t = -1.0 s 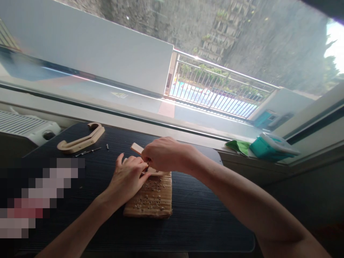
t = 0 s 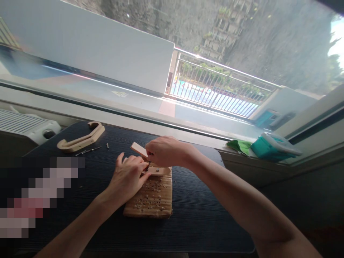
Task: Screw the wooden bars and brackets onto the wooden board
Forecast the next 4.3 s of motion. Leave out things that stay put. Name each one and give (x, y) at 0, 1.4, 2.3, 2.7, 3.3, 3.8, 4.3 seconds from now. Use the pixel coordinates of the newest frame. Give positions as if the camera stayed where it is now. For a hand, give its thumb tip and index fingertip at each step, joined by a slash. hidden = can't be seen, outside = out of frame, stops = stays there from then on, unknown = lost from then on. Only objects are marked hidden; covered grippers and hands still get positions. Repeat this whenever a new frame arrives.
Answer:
small black-handled screwdriver: (149, 162) hidden (147, 155) (146, 158) (149, 158) (149, 158) (147, 156)
wooden bracket and bar assembly: (153, 168) (141, 152) (152, 167) stops
right hand: (151, 157)/(152, 160) (149, 167)/(152, 169) (145, 161)/(151, 162) (150, 159)/(145, 162) (153, 158)/(151, 162) (150, 161)/(147, 160) (144, 156)/(150, 158)

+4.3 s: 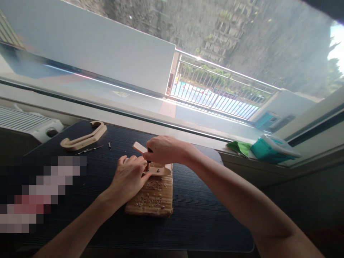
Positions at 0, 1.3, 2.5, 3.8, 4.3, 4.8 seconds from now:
small black-handled screwdriver: (149, 155) (148, 162) (149, 159) (149, 162) (152, 155) (150, 163)
right hand: (146, 155)/(152, 157) (150, 158)/(151, 160) (153, 159)/(150, 161) (154, 161)/(151, 162) (152, 159)/(151, 156) (149, 157)/(153, 160)

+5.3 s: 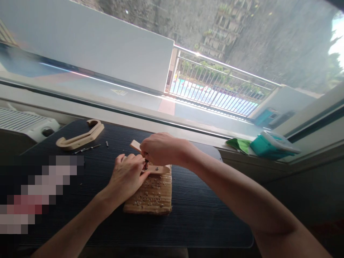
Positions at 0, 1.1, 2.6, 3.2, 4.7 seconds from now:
small black-handled screwdriver: (146, 161) (147, 162) (147, 155) (147, 154) (150, 137)
wooden bracket and bar assembly: (152, 167) (152, 167) (152, 166) (151, 167) (143, 146)
left hand: (149, 168)/(146, 167) (148, 169)/(147, 168) (148, 169)/(146, 167) (147, 172)/(146, 169) (141, 147)/(143, 137)
right hand: (149, 157)/(149, 160) (152, 158)/(153, 160) (148, 158)/(146, 156) (143, 152)/(147, 152) (149, 136)/(145, 127)

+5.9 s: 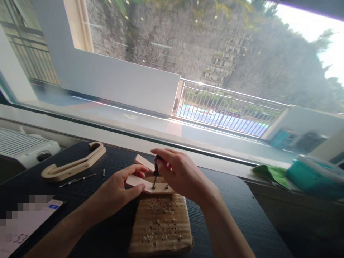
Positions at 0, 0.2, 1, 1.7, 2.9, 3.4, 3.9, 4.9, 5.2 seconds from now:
right hand: (160, 163)/(149, 153) (158, 163)/(152, 159) (159, 161)/(153, 159) (157, 161)/(149, 157) (158, 161)/(148, 159) (156, 162)/(148, 156) (155, 163)/(152, 160) (155, 163)/(152, 164) (154, 164)/(148, 162)

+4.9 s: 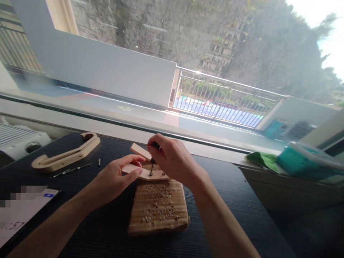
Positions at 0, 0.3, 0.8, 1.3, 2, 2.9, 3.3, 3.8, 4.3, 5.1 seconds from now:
small black-handled screwdriver: (153, 157) (152, 158) (154, 156) (153, 156) (154, 157) (147, 154) (153, 157) stops
right hand: (150, 148)/(147, 150) (149, 150)/(142, 149) (150, 150)/(145, 145) (149, 148)/(146, 149) (151, 148)/(149, 150) (146, 155)/(134, 149) (151, 151)/(144, 148) (149, 149)/(144, 147) (153, 150)/(144, 142) (151, 150)/(147, 143)

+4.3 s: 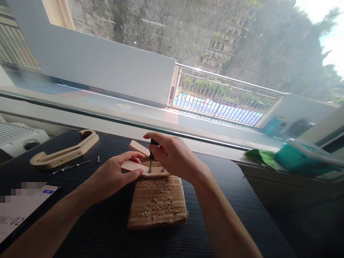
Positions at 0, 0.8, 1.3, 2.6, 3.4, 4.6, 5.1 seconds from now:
wooden bracket and bar assembly: (148, 166) (149, 165) (149, 165) (155, 167) (156, 164) stops
left hand: (144, 168)/(144, 158) (142, 169)/(143, 154) (141, 169)/(143, 154) (151, 161)/(149, 157) (151, 151)/(151, 132) (158, 153)/(155, 130) (158, 154)/(159, 135)
right hand: (152, 146)/(142, 139) (149, 146)/(146, 139) (151, 147)/(145, 137) (151, 144)/(146, 150) (162, 163)/(161, 164) (165, 161)/(162, 164) (165, 161)/(161, 162)

